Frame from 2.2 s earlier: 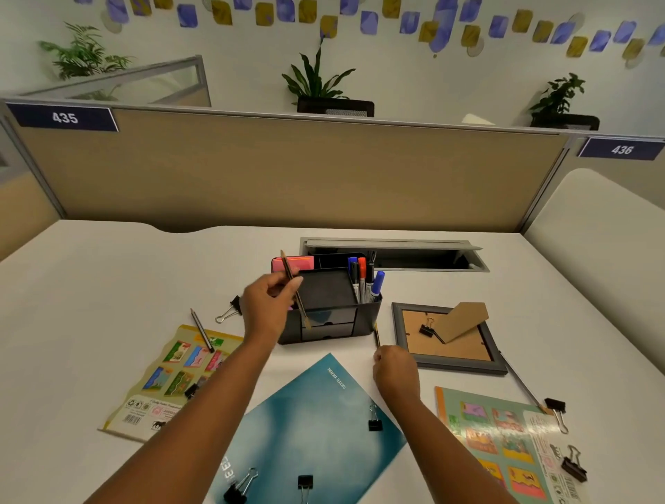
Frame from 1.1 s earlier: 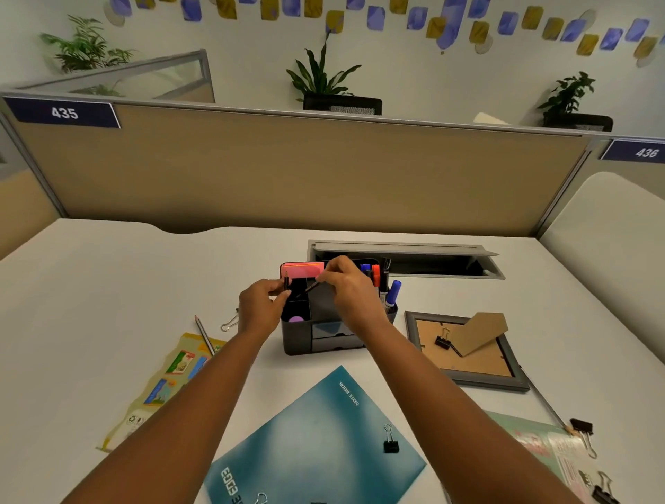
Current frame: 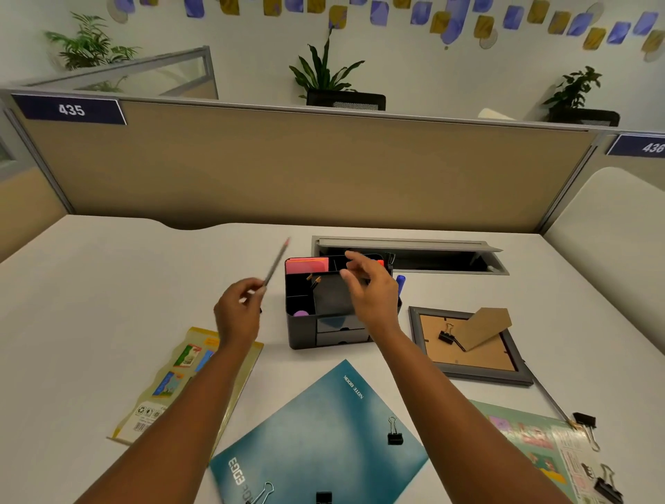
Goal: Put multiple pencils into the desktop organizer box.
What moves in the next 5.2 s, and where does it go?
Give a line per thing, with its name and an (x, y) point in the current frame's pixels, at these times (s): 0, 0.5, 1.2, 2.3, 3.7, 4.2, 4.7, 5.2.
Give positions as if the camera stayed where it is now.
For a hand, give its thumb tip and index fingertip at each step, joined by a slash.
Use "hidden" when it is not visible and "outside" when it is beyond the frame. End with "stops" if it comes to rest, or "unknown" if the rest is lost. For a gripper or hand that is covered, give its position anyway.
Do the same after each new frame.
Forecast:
dark pencil: (272, 268) (347, 274) (328, 263) hidden hidden hidden hidden hidden
dark pencil: hidden (451, 472) (456, 476) (319, 279) hidden hidden hidden hidden
dark pencil: (550, 396) (550, 396) (550, 396) (550, 396) (479, 295) (333, 262) (292, 264) hidden
left hand: (259, 288)/(260, 283) (338, 280)/(338, 262) (326, 274)/(320, 265) (287, 280)/(283, 273) (311, 283)/(300, 258) (336, 265)/(329, 253) (299, 271)/(291, 263) (287, 292)/(277, 282)
right hand: (345, 269)/(350, 251) (351, 270)/(347, 259) (420, 417)/(430, 406) (330, 268)/(324, 267) (484, 300)/(484, 291) (387, 287)/(391, 280) (384, 362)/(380, 352) (387, 367)/(381, 351)

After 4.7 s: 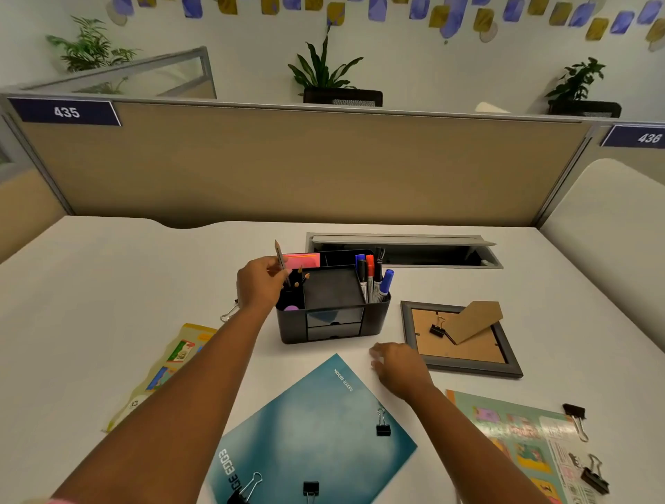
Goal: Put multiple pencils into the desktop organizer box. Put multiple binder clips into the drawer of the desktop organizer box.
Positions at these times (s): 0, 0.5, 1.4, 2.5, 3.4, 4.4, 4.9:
clear organizer drawer: (335, 316) (335, 316) (335, 316) (333, 316) (335, 323) (334, 340) (334, 340)
black binder clip: (576, 415) (576, 415) (576, 415) (559, 402) (486, 362) (329, 334) hidden
black binder clip: (594, 478) (594, 478) (618, 484) hidden hidden hidden hidden
left hand: (288, 267)/(280, 259) (276, 287)/(267, 277) (295, 322)/(291, 310) (327, 347)/(330, 338) (338, 340)/(341, 328) (307, 364)/(320, 361) (330, 469)/(297, 450)
right hand: (374, 356)/(370, 346) (377, 361)/(372, 345) (578, 451)/(599, 447) (560, 413)/(566, 397) (483, 366)/(480, 358) (339, 328)/(323, 314) (368, 413)/(389, 397)

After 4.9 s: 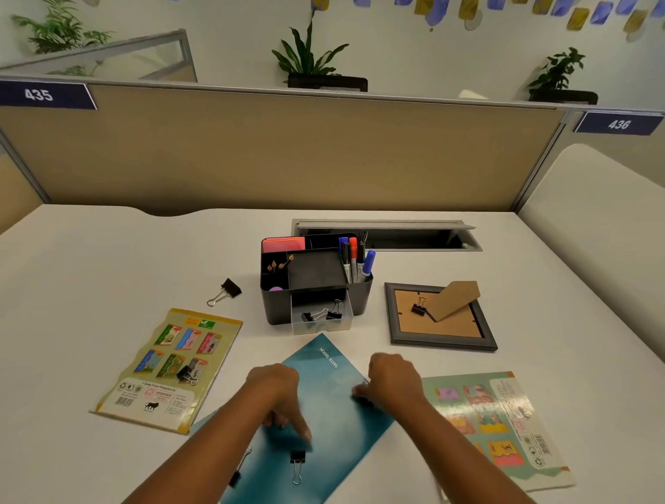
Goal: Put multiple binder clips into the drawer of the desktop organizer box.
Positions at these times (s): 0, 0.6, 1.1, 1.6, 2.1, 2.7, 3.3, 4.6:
black binder clip: (419, 309) (419, 309) (419, 309) (419, 309) (419, 309) (419, 309) (402, 310) (332, 305)
black binder clip: (363, 393) (356, 313) (335, 310) hidden hidden hidden hidden hidden
black binder clip: (297, 460) (285, 450) (282, 455) (281, 399) (248, 348) (307, 310) hidden hidden
black binder clip: (236, 475) (236, 475) (236, 475) (236, 475) (272, 420) (334, 309) hidden hidden
black binder clip: (186, 373) (186, 373) (186, 373) (186, 373) (186, 373) (186, 373) (184, 375) (307, 303)
left hand: (316, 438)/(284, 421) (296, 445)/(283, 426) (291, 460)/(288, 442) (288, 408)/(288, 405) (258, 338)/(255, 340) (309, 300)/(308, 289) (204, 380)/(172, 351) (310, 298)/(314, 286)
right hand: (352, 387)/(372, 371) (359, 304)/(359, 299) (335, 313)/(334, 306) (268, 453)/(262, 447) (271, 430)/(262, 423) (330, 318)/(332, 300) (395, 308)/(398, 300) (337, 322)/(331, 307)

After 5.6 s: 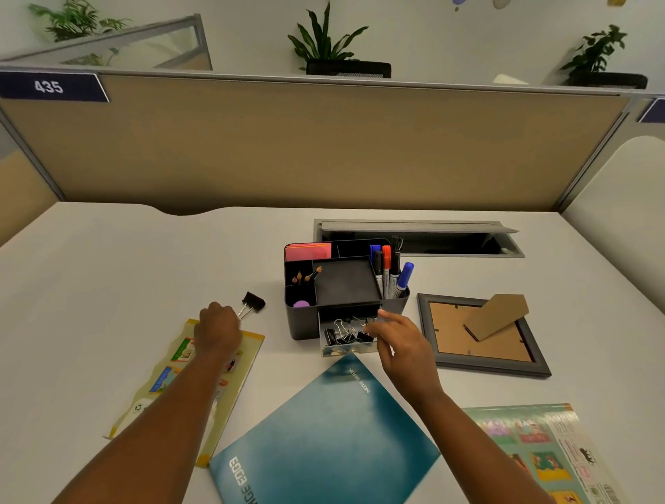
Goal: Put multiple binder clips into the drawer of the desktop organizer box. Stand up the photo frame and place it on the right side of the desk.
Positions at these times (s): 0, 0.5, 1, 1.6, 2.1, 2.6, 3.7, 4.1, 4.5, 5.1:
black desktop organizer: (346, 289) (346, 289) (346, 289) (346, 289) (346, 289) (346, 289) (265, 265) (258, 246) (264, 230) (264, 229)
clear organizer drawer: (348, 337) (348, 337) (348, 337) (353, 336) (343, 319) (266, 243) stops
black binder clip: (251, 303) (263, 241) (360, 318) hidden hidden hidden hidden hidden hidden hidden
left hand: (229, 321)/(226, 321) (243, 268)/(249, 269) (331, 326)/(333, 325) (335, 324)/(320, 297) (325, 324)/(323, 298) (291, 304)/(264, 274) (215, 282)/(221, 276) (219, 247)/(210, 245) (228, 223)/(218, 225) (300, 322)/(294, 318)
right hand: (378, 342)/(368, 334) (378, 326)/(368, 316) (380, 322)/(382, 301) (350, 352)/(354, 290) (350, 328)/(362, 309) (427, 283)/(422, 274) (323, 254)/(315, 256) (302, 274)/(312, 238) (307, 260)/(311, 222) (347, 329)/(349, 319)

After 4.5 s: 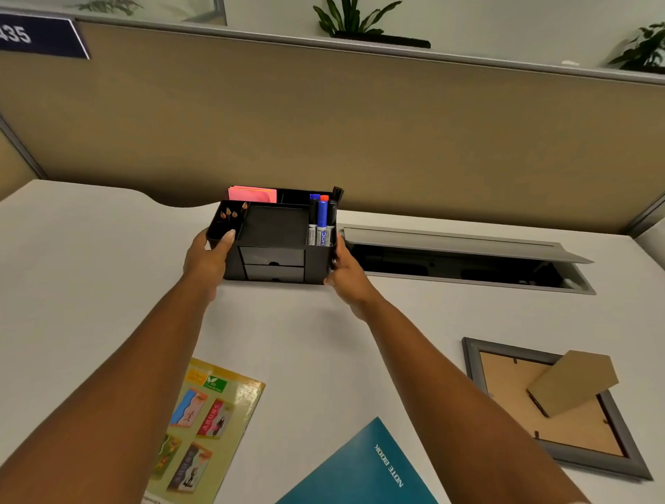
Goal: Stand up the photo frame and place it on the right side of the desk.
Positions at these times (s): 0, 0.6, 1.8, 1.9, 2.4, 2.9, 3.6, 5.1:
black photo frame: (551, 404) (551, 404) (551, 404) (551, 404) (548, 407) (537, 403) (558, 376) (636, 319)
left hand: (229, 228)/(217, 227) (313, 373)/(306, 369) outside/(367, 446) outside/(367, 445) outside/(374, 450) (506, 395)/(492, 405) (538, 357)/(540, 372) (493, 361)/(493, 341)
right hand: (326, 281)/(333, 232) (374, 386)/(376, 368) (530, 495)/(518, 473) (523, 489)/(512, 470) (585, 430)/(566, 424) (593, 414)/(602, 425) (555, 418)/(581, 386) (627, 337)/(630, 328)

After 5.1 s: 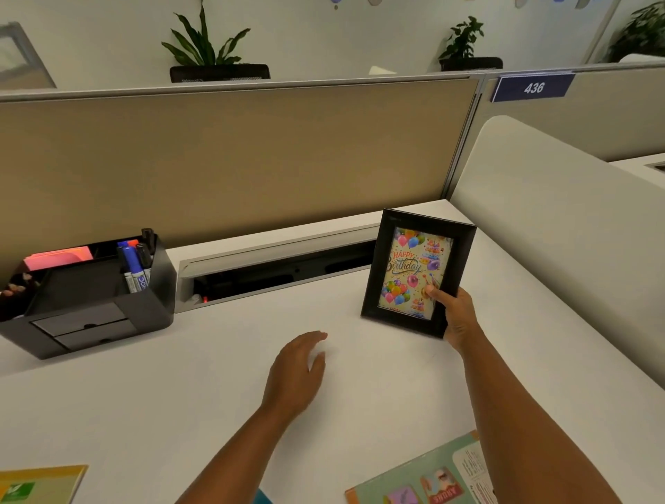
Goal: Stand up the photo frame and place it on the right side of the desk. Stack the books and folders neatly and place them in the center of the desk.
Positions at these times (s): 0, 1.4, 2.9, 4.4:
teal notebook: (263, 499) outside outside outside
green picture book with orange spine: (428, 478) (428, 478) (289, 378) (284, 439)
left hand: (320, 349)/(323, 330) outside/(200, 495) (148, 494)/(213, 498) outside
right hand: (425, 288)/(429, 279) (394, 399)/(411, 371) outside (291, 478)/(310, 470)

